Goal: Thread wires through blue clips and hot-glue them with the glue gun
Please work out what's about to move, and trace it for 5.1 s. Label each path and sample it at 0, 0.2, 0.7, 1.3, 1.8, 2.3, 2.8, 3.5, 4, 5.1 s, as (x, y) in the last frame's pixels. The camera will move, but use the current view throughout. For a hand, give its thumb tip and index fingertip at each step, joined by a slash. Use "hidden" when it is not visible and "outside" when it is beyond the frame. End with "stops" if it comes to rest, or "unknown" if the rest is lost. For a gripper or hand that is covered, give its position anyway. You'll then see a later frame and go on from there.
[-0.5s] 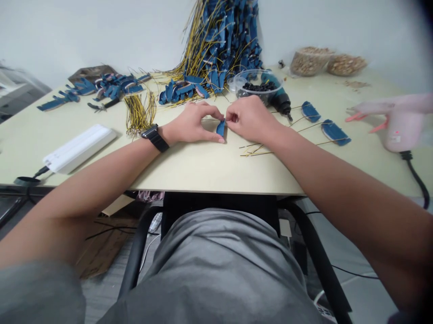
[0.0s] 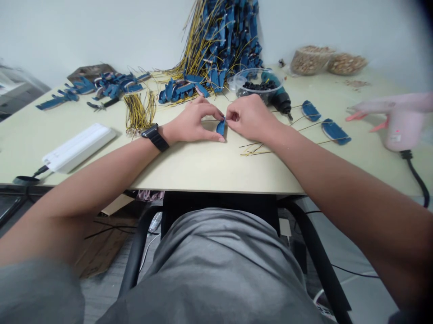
left hand: (229, 146)/(220, 126) (229, 146)/(220, 125) (228, 146)/(218, 126) (225, 147)/(218, 126) (225, 147)/(223, 124) (225, 145)/(222, 127) (226, 145)/(221, 131) (225, 146)/(222, 124) (225, 145)/(222, 124) (217, 146)/(225, 129)

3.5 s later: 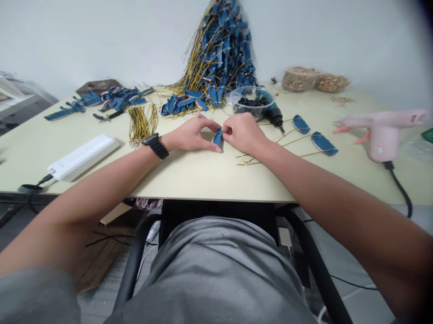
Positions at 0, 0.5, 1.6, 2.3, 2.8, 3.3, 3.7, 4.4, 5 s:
left hand: (223, 156)/(220, 135) (223, 156)/(220, 135) (215, 156)/(222, 140) (183, 112)/(176, 109) (154, 137)/(157, 140) (151, 138)/(149, 142) (151, 127)/(152, 130) (143, 111)/(145, 121) (139, 96)/(133, 109)
right hand: (227, 132)/(222, 138) (226, 133)/(221, 138) (223, 139)/(222, 137) (226, 122)/(225, 122) (220, 123)/(224, 127) (216, 123)/(223, 126) (220, 125)/(222, 128) (221, 127)/(223, 129) (219, 128)/(225, 132)

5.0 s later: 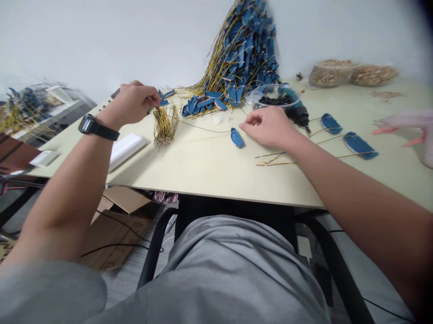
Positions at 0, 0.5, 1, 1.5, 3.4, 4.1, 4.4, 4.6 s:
yellow and black wire: (160, 117) (159, 119) hidden hidden (213, 128) (197, 128) stops
left hand: (165, 98)/(159, 110) (161, 110)/(158, 115) (170, 87)/(176, 85) unknown
right hand: (238, 128)/(244, 131) (241, 139)/(245, 141) (242, 136)/(247, 140) (251, 118)/(252, 125) (249, 132)/(249, 133) (246, 136)/(246, 137) stops

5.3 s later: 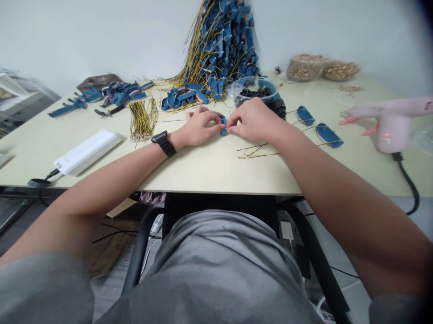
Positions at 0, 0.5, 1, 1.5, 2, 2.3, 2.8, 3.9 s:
left hand: (223, 128)/(220, 131) (223, 131)/(220, 130) (223, 130)/(219, 131) (222, 131)/(219, 132) (221, 132)/(219, 131) (221, 133)/(218, 131) (226, 139)/(225, 119) (223, 139)/(219, 128)

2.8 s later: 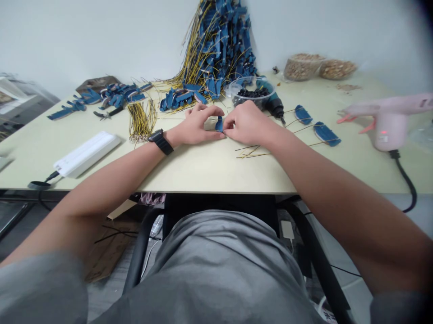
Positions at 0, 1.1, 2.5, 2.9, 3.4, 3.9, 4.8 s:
blue clip: (220, 125) (219, 128) (217, 131) (217, 133) (218, 136) stops
left hand: (225, 139)/(223, 120) (222, 139)/(218, 128) (223, 145)/(216, 121) (222, 146)/(215, 128) (220, 136)/(215, 134) (217, 139)/(217, 133) (220, 136)/(222, 130)
right hand: (226, 131)/(223, 138) (224, 129)/(220, 135) (223, 131)/(217, 130) (222, 133)/(216, 134) stops

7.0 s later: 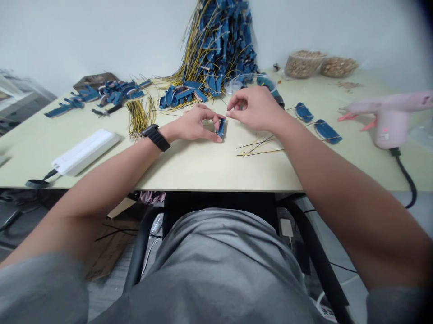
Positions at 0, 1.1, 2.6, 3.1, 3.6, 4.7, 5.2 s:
blue clip: (221, 128) (227, 132) (210, 129) (204, 132) (201, 139) (195, 136) (194, 134)
yellow and black wire: hidden (190, 143) (209, 176) (208, 182) (213, 182) (218, 175) (220, 177)
left hand: (221, 143)/(214, 132) (220, 114)/(212, 108) (204, 120)/(212, 127) (200, 124)/(209, 134) (190, 143)/(219, 127) (179, 146)/(209, 135) (173, 139)/(206, 134)
right hand: (224, 115)/(223, 115) (228, 129)/(229, 130) (210, 126)/(213, 128) (197, 128)/(203, 131) (194, 136)/(199, 138) unknown

